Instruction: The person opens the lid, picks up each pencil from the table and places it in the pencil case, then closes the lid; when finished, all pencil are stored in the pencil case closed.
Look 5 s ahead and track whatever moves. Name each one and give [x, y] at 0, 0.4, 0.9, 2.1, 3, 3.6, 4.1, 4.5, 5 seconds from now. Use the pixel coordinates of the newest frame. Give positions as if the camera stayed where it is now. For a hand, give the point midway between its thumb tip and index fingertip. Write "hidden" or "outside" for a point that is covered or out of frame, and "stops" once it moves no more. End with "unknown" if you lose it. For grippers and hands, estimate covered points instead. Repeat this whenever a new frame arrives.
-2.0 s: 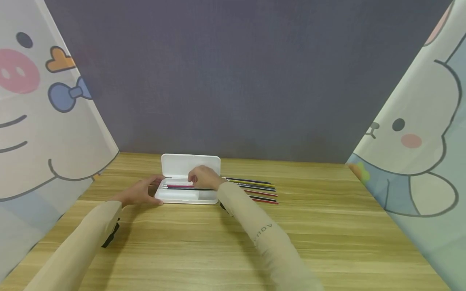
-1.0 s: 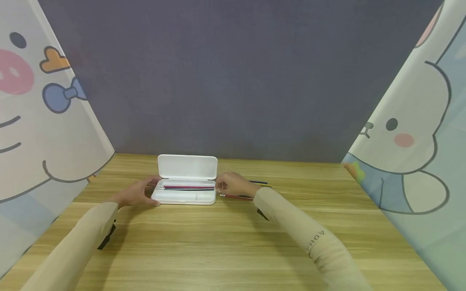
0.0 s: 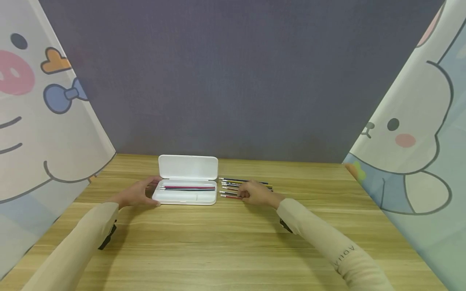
red pencil: [246, 200] [247, 200] [247, 200] [218, 186] [194, 180] [189, 183] stops
right hand: [240, 202] [240, 203] [240, 202] [210, 190] [185, 183] [179, 185] [177, 187] [179, 187] [183, 185]

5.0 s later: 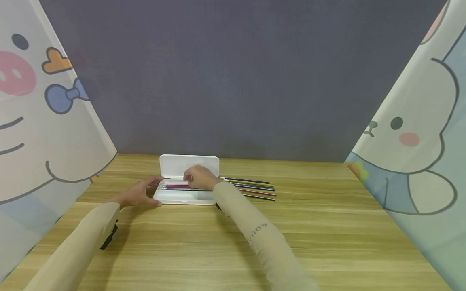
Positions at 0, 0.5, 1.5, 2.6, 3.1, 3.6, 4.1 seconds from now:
black pencil: [248, 196] [248, 196] [248, 196] [248, 197] [248, 197] [243, 190] [226, 187]
right hand: [184, 185] [194, 188] [231, 196] [246, 199] [246, 199] [239, 192] [222, 190]

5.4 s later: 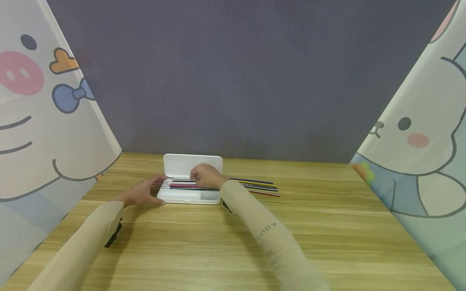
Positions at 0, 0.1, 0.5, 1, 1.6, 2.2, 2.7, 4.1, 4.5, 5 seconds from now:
red and white patterned pencil: [253, 192] [253, 192] [253, 192] [253, 192] [253, 192] [253, 192] hidden [253, 193] [251, 189] [237, 187]
right hand: [191, 184] [190, 184] [188, 186] [189, 187] [193, 185] [209, 188] [228, 191] [249, 196] [249, 192] [233, 191]

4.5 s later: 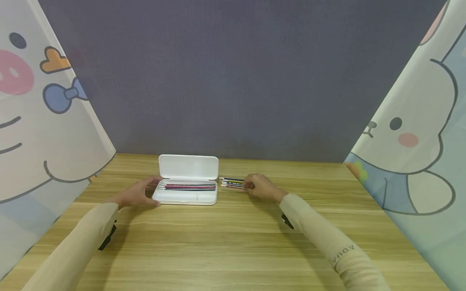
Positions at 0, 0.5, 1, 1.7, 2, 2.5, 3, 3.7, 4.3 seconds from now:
red and white patterned pencil: [248, 189] [233, 187] [212, 186] [192, 184] [188, 184] stops
right hand: [245, 192] [229, 191] [209, 190] [188, 187] [183, 186] [182, 188] [184, 187] [204, 187] [231, 190]

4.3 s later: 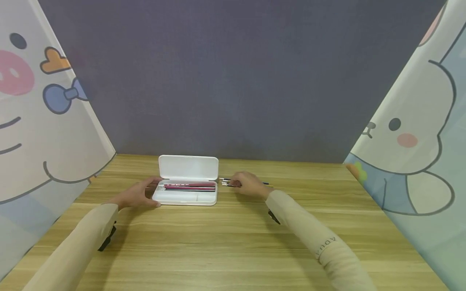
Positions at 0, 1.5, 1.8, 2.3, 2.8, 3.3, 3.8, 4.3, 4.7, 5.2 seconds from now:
dark blue pencil: hidden [248, 189] [248, 190] [245, 187] [230, 187] [209, 187] [192, 187] [187, 188] stops
right hand: [231, 190] [244, 192] [244, 192] [242, 190] [226, 189] [206, 190] [188, 188] [180, 189] stops

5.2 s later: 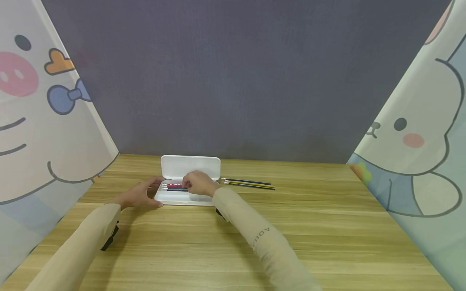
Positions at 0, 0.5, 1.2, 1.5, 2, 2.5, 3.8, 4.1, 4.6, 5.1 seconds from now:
black and white patterned pencil: [249, 186] [249, 186] [249, 186] [249, 186] [249, 186] [248, 188] [241, 185] [230, 186] [210, 186] [196, 186]
right hand: [183, 191] [197, 188] [229, 186] [237, 186] [244, 188] [246, 189] [240, 186] [229, 186] [209, 188] [193, 188]

